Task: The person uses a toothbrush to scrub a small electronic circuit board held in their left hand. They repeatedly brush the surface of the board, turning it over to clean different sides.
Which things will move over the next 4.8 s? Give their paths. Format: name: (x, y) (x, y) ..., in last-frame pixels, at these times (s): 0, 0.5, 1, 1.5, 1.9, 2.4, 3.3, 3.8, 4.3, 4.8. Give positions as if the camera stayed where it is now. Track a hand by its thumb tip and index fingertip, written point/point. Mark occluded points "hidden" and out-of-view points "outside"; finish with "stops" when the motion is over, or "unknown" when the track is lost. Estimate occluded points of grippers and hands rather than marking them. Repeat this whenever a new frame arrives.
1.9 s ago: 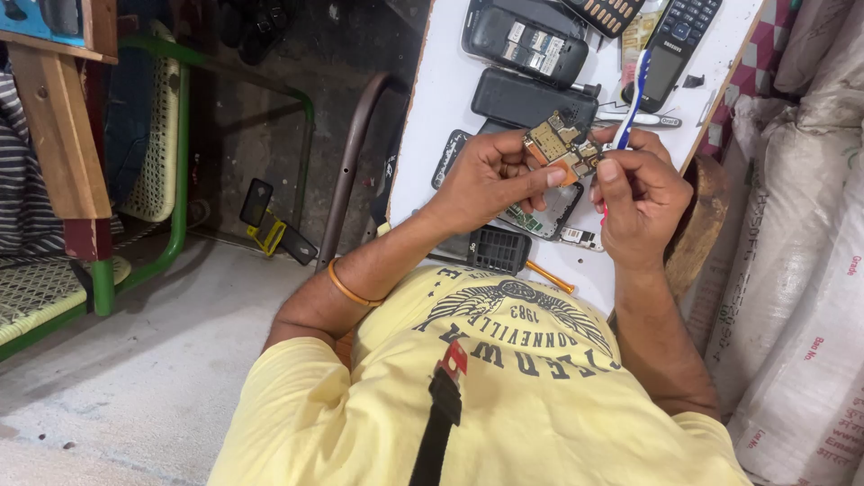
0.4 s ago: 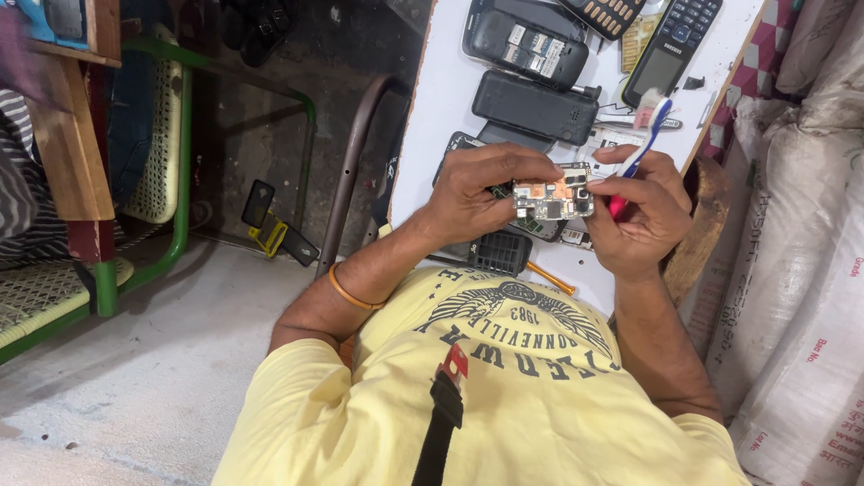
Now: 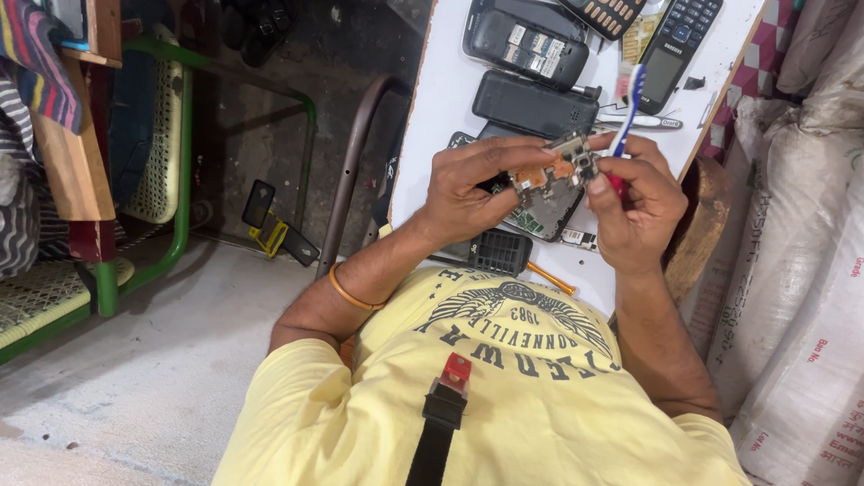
small phone circuit board: (555, 169) (561, 162) (562, 146) (563, 147) (564, 150) (567, 151) (568, 158) (574, 159) (570, 162) (550, 156)
blue and red toothbrush: (624, 132) (624, 138) (636, 127) (626, 124) (620, 126) (618, 133) (620, 134) (624, 136) (618, 138) (606, 142)
left hand: (525, 183)/(545, 156) (528, 189)/(549, 146) (526, 141)/(541, 163) (528, 139)/(539, 162) (530, 145)/(538, 165) (532, 150)/(542, 169) (534, 155)/(545, 172) (537, 154)/(547, 147) (533, 152)/(540, 151) (533, 147)/(541, 131)

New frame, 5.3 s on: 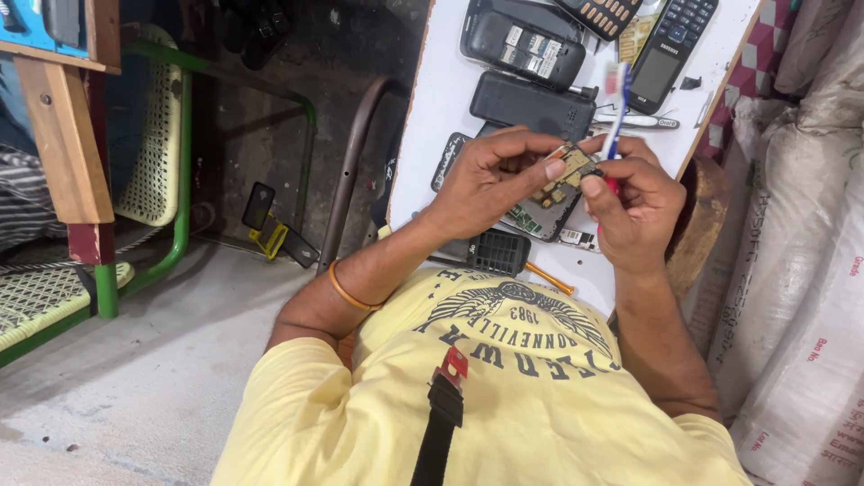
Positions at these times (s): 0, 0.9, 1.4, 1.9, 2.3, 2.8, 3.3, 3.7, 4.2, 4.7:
small phone circuit board: (564, 175) (517, 142) (532, 148) (532, 164) (535, 172) (528, 158) (518, 148) (528, 154) (532, 163) (491, 128)
blue and red toothbrush: (613, 138) (606, 181) (557, 202) (571, 188) (580, 179) (580, 179) (603, 181) (592, 174) stops
left hand: (557, 171)/(569, 152) (483, 172)/(556, 104) (512, 201)/(556, 112) (527, 222)/(554, 114) (527, 227)/(556, 117) (526, 217)/(543, 105) (507, 206)/(536, 99) (516, 214)/(541, 109) (521, 221)/(544, 118) (466, 166)/(518, 83)
right hand: (591, 183)/(590, 174) (595, 199)/(632, 163) (549, 213)/(560, 186) (561, 198)/(574, 172) (576, 194)/(585, 164) (574, 193)/(584, 166) (599, 196)/(614, 170) (586, 187)/(600, 161) stops

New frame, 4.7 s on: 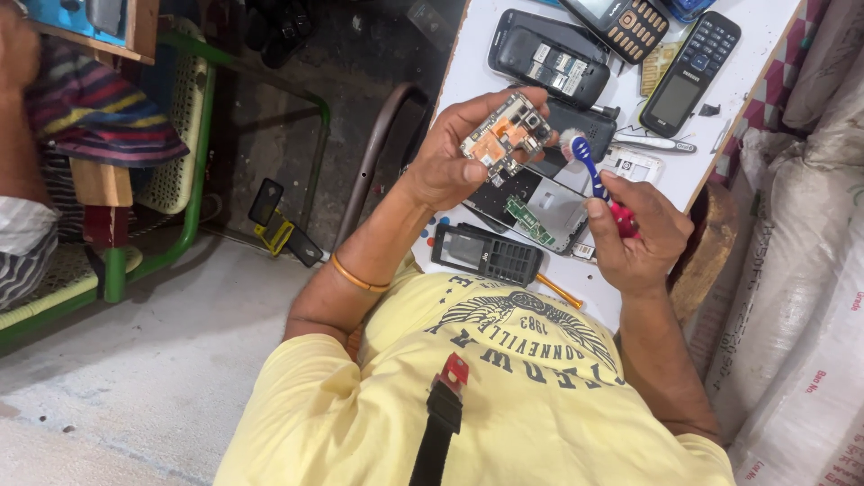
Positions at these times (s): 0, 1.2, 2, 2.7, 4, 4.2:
small phone circuit board: (506, 138) (532, 171) (508, 123) (524, 137) (577, 160) (574, 160)
blue and red toothbrush: (599, 188) (590, 189) (579, 195) (588, 192) (646, 156) (646, 157)
left hand: (482, 172)/(533, 96) (517, 222)/(554, 131) (454, 121)/(547, 89) (471, 130)/(542, 133) (577, 210)/(577, 113) (577, 211)/(575, 111)
right hand: (592, 197)/(606, 174) (585, 198)/(599, 174) (575, 207)/(588, 184) (583, 201)/(598, 177) (611, 190)/(617, 177) (614, 191)/(617, 178)

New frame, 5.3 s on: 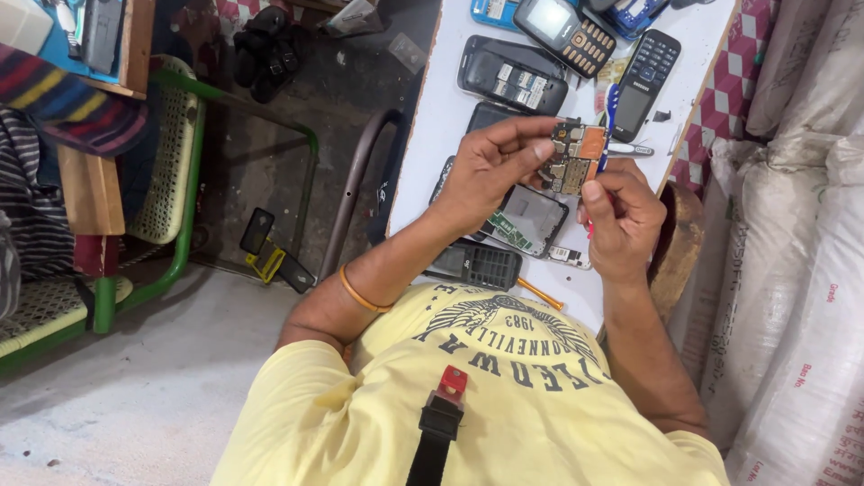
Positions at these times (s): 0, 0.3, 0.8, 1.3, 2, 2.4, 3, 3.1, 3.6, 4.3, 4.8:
small phone circuit board: (575, 159) (574, 160) (573, 161) (581, 156) (580, 158) (570, 160) (577, 157) (565, 153) (492, 121) (502, 139) (506, 139)
blue and red toothbrush: (603, 158) (601, 161) (595, 165) (605, 160) (603, 161) (602, 159) (626, 181) (616, 184) (617, 171) (569, 181) (563, 174)
left hand: (546, 148)/(561, 122) (542, 145)/(557, 134) (544, 146)/(560, 131) (545, 151)/(558, 142) (546, 152)/(561, 141) (545, 149)/(554, 141) (578, 196)/(585, 117) (564, 170)/(583, 109) (460, 95)/(526, 88) (476, 96)/(541, 120) (473, 92)/(542, 116)
right hand: (590, 185)/(584, 187) (588, 186)/(583, 189) (584, 190)/(579, 195) (593, 187)/(588, 194) (589, 189)/(587, 197) (585, 195)/(582, 196) (568, 203)/(588, 195) (559, 217)/(580, 203) (599, 201)/(644, 168) (565, 192)/(574, 167) (561, 192)/(567, 169)

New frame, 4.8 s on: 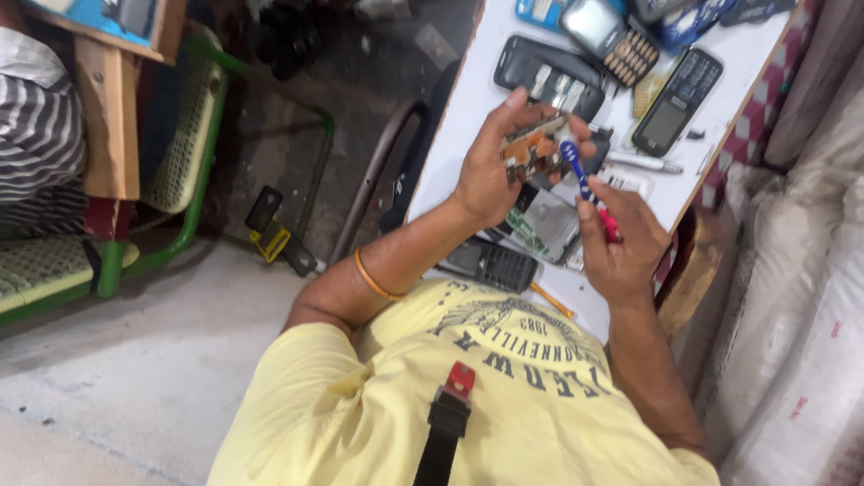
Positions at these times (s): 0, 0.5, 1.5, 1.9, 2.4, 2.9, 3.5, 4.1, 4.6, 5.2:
small phone circuit board: (537, 149) (531, 154) (541, 165) (548, 176) (551, 187) (548, 186) (536, 149) (535, 150) (528, 156) (539, 174)
blue and red toothbrush: (587, 189) (584, 203) (551, 223) (556, 221) (584, 203) (583, 200) (584, 201) (562, 219) (575, 210) (635, 184)
left hand: (512, 98)/(575, 130) (504, 100)/(567, 132) (499, 112)/(570, 141) (509, 131)/(575, 154) (524, 158)/(579, 168) (531, 160)/(579, 169) (492, 90)/(568, 125) (490, 97)/(561, 122) (488, 107)/(553, 128) (509, 119)/(567, 151)
right hand: (583, 206)/(592, 185) (580, 216)/(589, 192) (551, 236)/(551, 210) (556, 234)/(557, 207) (580, 217)/(588, 191) (579, 217)/(590, 190) (578, 218)/(590, 191) (562, 234)/(567, 205) (572, 227)/(578, 198) (607, 214)/(617, 188)

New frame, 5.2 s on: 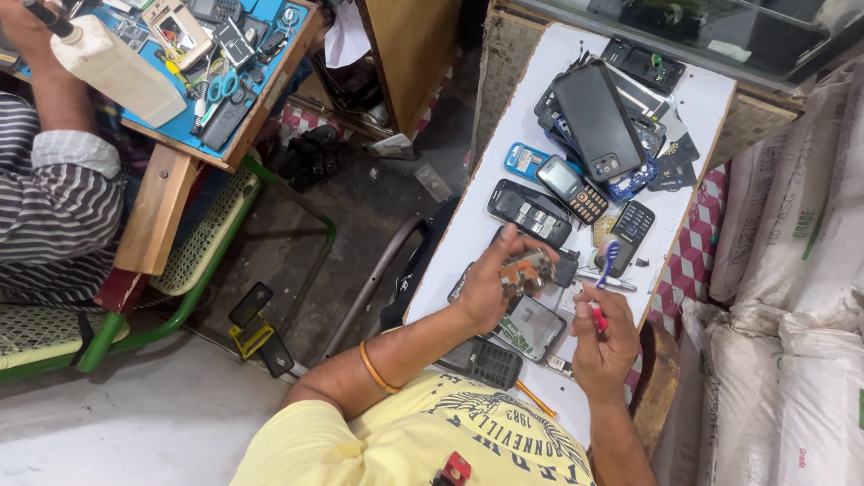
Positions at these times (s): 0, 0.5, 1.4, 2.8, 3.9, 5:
small phone circuit board: (525, 270) (516, 326) (544, 293) stops
blue and red toothbrush: (601, 285) (556, 294) (582, 284) stops
left hand: (503, 226)/(547, 254) (543, 269)/(542, 307) (552, 301)/(555, 277) (545, 301)/(549, 297) (541, 292)/(551, 289) (540, 296)/(550, 289)
right hand: (579, 307)/(586, 287) (525, 327)/(542, 296) (561, 310)/(564, 311) (563, 311)/(559, 313) (562, 313)/(560, 305) (564, 312)/(563, 312)

